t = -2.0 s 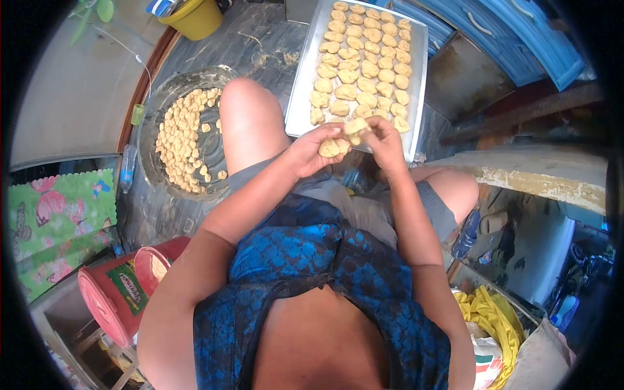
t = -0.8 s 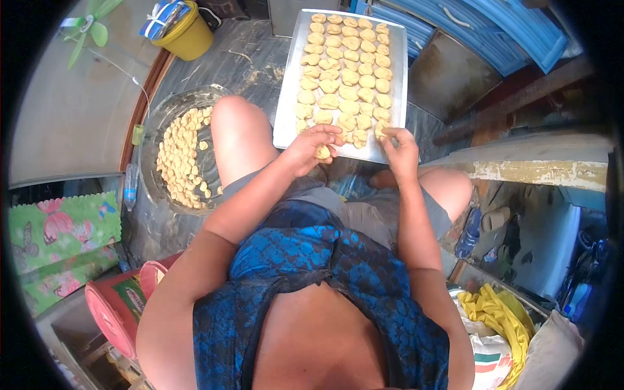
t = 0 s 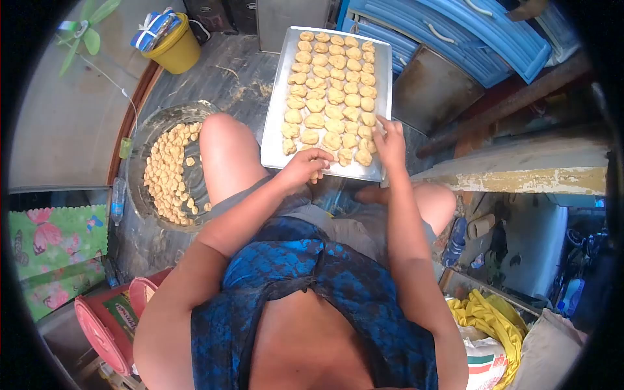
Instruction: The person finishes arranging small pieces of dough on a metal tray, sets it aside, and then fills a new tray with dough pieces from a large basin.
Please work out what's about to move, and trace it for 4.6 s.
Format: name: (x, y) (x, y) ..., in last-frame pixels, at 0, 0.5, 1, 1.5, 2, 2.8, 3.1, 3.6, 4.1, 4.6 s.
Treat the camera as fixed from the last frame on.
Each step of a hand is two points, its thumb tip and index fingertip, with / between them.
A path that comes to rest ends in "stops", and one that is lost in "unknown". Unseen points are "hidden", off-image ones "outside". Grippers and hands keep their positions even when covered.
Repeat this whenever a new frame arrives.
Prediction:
metal baking tray: (289, 18) (289, 18) (289, 18) (289, 18) (289, 18) (279, 20) (268, 2) (322, 73) (335, 106) (326, 100)
left hand: (327, 164)/(332, 161) (321, 158)/(326, 157) (215, 103)/(219, 99) (137, 156)/(152, 138) (202, 42)/(194, 37) (255, 60)/(250, 51) (228, 33)/(237, 39) (272, 80)/(286, 58) (280, 100)/(279, 107) (277, 102)/(272, 103)
right hand: (371, 133)/(377, 122) (369, 98)/(374, 88) (362, 51)/(369, 43) (139, 152)/(130, 125) (199, 13)/(192, 34) (300, 4)/outside outside (395, 148)/(404, 116) (388, 151)/(398, 140) (385, 139)/(395, 130)

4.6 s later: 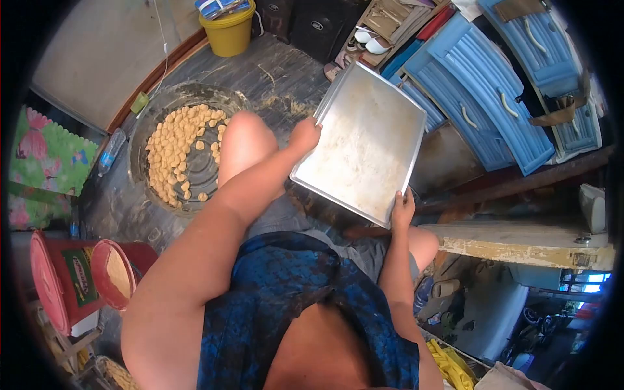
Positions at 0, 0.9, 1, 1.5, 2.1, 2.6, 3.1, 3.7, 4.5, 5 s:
metal baking tray: (363, 142) (347, 90) stops
left hand: (321, 128)/(314, 126) (364, 136)/(354, 109) (365, 131)/(354, 108) (187, 103)/(189, 107) (178, 131)/(166, 128) (185, 133)/(172, 132) (197, 137)/(186, 135) (197, 143)/(183, 139) (193, 142)/(181, 142) (211, 136)/(196, 133)
right hand: (398, 192)/(407, 186) (376, 130)/(391, 120) (377, 126)/(391, 120) (212, 75)/(222, 71) (205, 150)/(207, 142) (208, 149)/(212, 145) (204, 148)/(208, 145) (207, 143)/(211, 140) stops

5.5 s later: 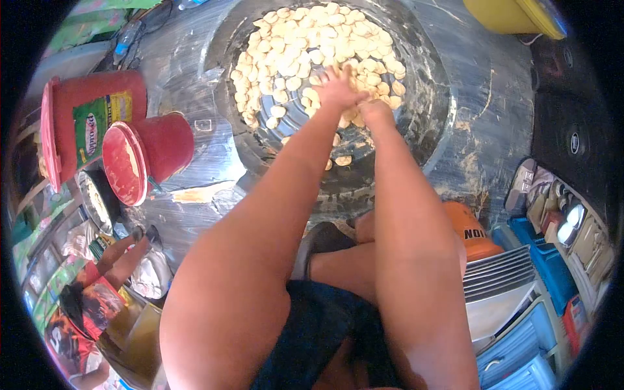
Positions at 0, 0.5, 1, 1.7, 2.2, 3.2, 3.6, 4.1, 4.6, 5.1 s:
handful of dough pieces: hidden hidden (351, 106) (507, 351) (455, 333) (461, 329) (461, 329) (461, 329) (461, 329) hidden
handful of dough pieces: hidden hidden hidden hidden hidden hidden (339, 129) (328, 136) (468, 364) (449, 333)
left hand: (364, 92)/(345, 64) (369, 106)/(379, 70) (347, 105)/(340, 84) (472, 352)/(518, 345) (446, 333)/(460, 328) (359, 114)/(327, 82) (337, 140)/(338, 117) (330, 136)/(317, 103) (458, 368)/(489, 367) (451, 320)/(473, 314)
right hand: (361, 108)/(366, 111) (360, 116)/(369, 118) (365, 109)/(372, 113) (508, 360)/(518, 322) (458, 324)/(479, 329) (361, 152)/(395, 124) (359, 149)/(388, 119) (329, 120)/(314, 122) (481, 372)/(493, 353) (436, 342)/(452, 341)

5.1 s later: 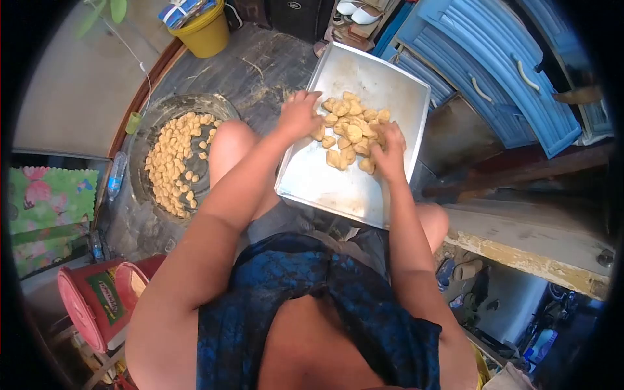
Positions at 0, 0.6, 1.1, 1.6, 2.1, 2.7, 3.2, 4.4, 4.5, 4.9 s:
dough piece: hidden (336, 70) (347, 56) hidden hidden (350, 56) stops
dough piece: hidden (371, 73) (363, 61) (365, 64) hidden hidden hidden (364, 61) stops
dough piece: hidden hidden hidden hidden (385, 82) (396, 77) stops
dough piece: hidden hidden hidden hidden hidden (385, 98) (413, 86) stops
dough piece: hidden hidden hidden hidden hidden hidden hidden (344, 112) (360, 94) (375, 80)
left hand: (323, 119)/(325, 98) (337, 79)/(335, 67) (348, 56)/(347, 52) (361, 63)/(367, 59) (370, 66)/(378, 54) (381, 76)/(385, 67) (387, 81)/(388, 70) (337, 74)/(335, 68) (338, 67)/(337, 60) (344, 74)/(345, 64)
right hand: (368, 142)/(372, 124) (362, 84)/(361, 75) (362, 64)/(369, 56) (380, 66)/(384, 64) (381, 87)/(383, 83) (380, 104)/(382, 95) (406, 87)/(416, 81) (346, 113)/(346, 100) (358, 97)/(361, 87) (388, 105)/(390, 97)

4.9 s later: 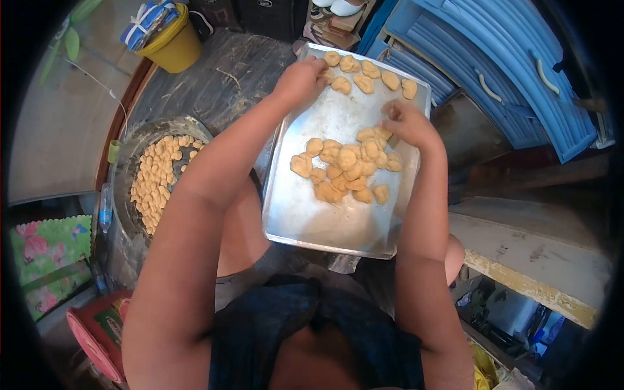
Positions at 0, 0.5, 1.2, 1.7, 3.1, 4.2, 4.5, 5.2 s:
left hand: (326, 83)/(327, 70) (359, 88)/(361, 75) (380, 101)/(384, 91) (315, 140)/(326, 125) (355, 103)/(362, 100) (322, 122)/(331, 112) (320, 106)/(319, 95) (311, 109)/(321, 91)
right hand: (383, 117)/(385, 106) (386, 103)/(393, 98) (405, 105)/(411, 100) (381, 119)/(379, 111) (383, 121)/(385, 114) (388, 117)/(386, 104) (328, 163)/(324, 144) (356, 134)/(362, 120)

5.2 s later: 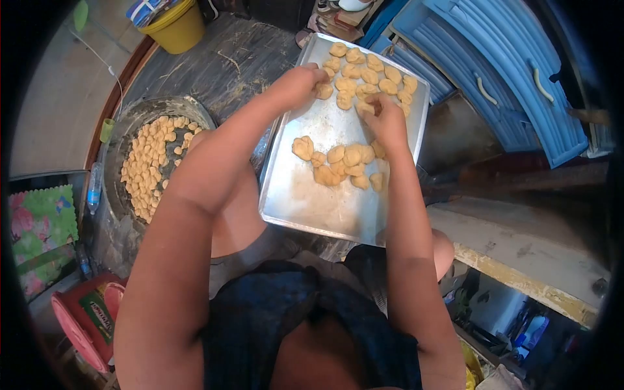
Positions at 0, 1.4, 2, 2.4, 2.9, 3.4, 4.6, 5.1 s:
dough piece: hidden (392, 149) (398, 123) stops
dough piece: (303, 147) (303, 147) (303, 147) (305, 149) (322, 121) hidden hidden (320, 111)
dough piece: hidden hidden hidden hidden hidden (354, 152) (374, 143) (380, 133)
left hand: (315, 95)/(326, 78) (349, 93)/(346, 73) (324, 128)/(319, 117) (300, 148)/(310, 134) (313, 129)/(323, 116) (332, 126)/(341, 117) (349, 133)/(356, 126) (355, 168)/(365, 164)
right hand: (357, 122)/(363, 109) (389, 144)/(398, 134) (397, 131)/(399, 119) (401, 131)/(400, 119) (339, 130)/(344, 122) (354, 152)/(357, 139) (371, 145)/(379, 141) (380, 133)/(386, 130)

